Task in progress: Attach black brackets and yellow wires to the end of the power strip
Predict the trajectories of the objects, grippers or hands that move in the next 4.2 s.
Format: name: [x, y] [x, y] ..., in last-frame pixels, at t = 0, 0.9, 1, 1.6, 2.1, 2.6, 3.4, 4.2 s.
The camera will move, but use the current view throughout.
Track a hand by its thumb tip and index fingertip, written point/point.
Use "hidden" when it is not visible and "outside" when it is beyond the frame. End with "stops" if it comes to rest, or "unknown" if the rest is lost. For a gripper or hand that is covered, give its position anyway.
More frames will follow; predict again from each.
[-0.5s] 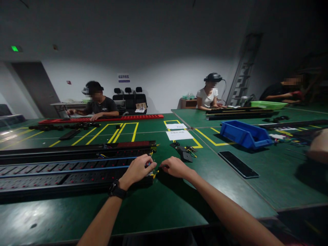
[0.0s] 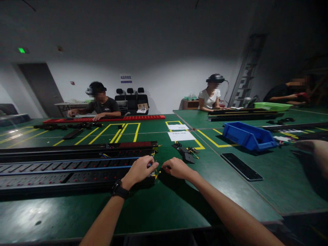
left hand: [157, 164]/[152, 168] [156, 167]/[157, 167] [156, 168]/[156, 168] [157, 170]/[156, 171] [155, 171]/[155, 173] [157, 171]/[158, 173] [157, 174]/[155, 174] [156, 175]/[154, 176]
right hand: [168, 169]/[162, 170] [167, 170]/[162, 169] [166, 170]/[162, 168] [166, 170]/[161, 169] [161, 173]/[158, 173] stops

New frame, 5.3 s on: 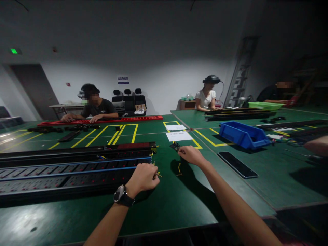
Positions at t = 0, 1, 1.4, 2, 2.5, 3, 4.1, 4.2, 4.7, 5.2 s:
black plastic bracket: [187, 157] [187, 157] [187, 157] [190, 147] [186, 139] [173, 164] [163, 173] [162, 173] [159, 172] [158, 173]
left hand: [155, 176]/[153, 178] [155, 175]/[153, 178] [154, 175]/[153, 178] [155, 174]/[153, 178] [155, 175]/[153, 177] [157, 175]/[154, 178] [161, 179]/[154, 177] [161, 179]/[154, 177] [156, 175]/[153, 177] [156, 175]/[153, 177]
right hand: [180, 152]/[180, 154] [199, 145]/[196, 145] [190, 147]/[190, 149] [190, 142]/[191, 145] [187, 139]/[187, 139] [171, 163]/[168, 157] [165, 177]/[162, 173] [165, 176]/[162, 173] [161, 174]/[160, 172] [162, 172]/[161, 171]

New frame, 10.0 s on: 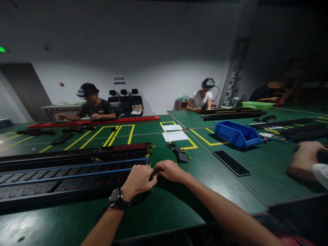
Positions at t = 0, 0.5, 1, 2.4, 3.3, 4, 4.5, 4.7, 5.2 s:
left hand: [155, 176]/[150, 178] [157, 169]/[148, 176] [154, 165]/[148, 174] [151, 162]/[146, 173] [146, 159]/[144, 169] [145, 159]/[143, 168] [148, 161]/[147, 165] [154, 161]/[157, 157] [143, 148]/[146, 148]
right hand: [158, 173]/[156, 173] [166, 159]/[165, 159] [175, 157]/[175, 158] [191, 149]/[190, 149] [187, 150]/[185, 151] [187, 148]/[186, 149] [163, 156]/[162, 155] [154, 157]/[157, 157] [153, 149]/[150, 147]

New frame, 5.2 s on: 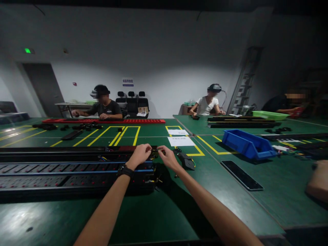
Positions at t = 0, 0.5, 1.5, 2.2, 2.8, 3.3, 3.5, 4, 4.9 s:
black plastic bracket: [189, 163] [189, 163] [189, 163] [187, 161] [186, 160] [176, 160] [168, 157] [158, 157] [156, 158]
left hand: [150, 151]/[152, 150] [152, 153]/[151, 154] [152, 155]/[153, 154] [154, 157]/[155, 155] [154, 156]/[155, 155] [152, 156]/[156, 156] [152, 156]/[156, 155] stops
right hand: [159, 152]/[157, 150] [157, 161]/[153, 156] [159, 163]/[153, 155] [182, 152]/[181, 151] [185, 166]/[189, 163] [173, 162]/[173, 158] [169, 160]/[166, 151] [158, 158]/[157, 152] [159, 164]/[154, 154]

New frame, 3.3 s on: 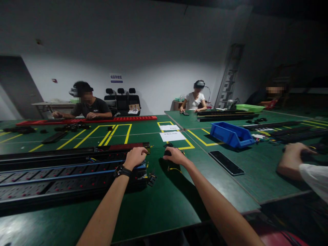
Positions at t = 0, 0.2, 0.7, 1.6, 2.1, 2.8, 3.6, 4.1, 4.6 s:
black plastic bracket: [167, 155] [159, 153] [149, 154] stops
curved yellow wire with terminals: [174, 169] [174, 169] [174, 169] [174, 169] [174, 169] [174, 169] [174, 169] [172, 168] [166, 164]
right hand: [164, 157]/[165, 154] [160, 155]/[157, 148] [149, 155]/[148, 149] [150, 160]/[146, 151] [149, 159]/[144, 151] [154, 156]/[149, 151] [173, 150]/[173, 149] [167, 167]/[167, 164] [161, 157]/[160, 157]

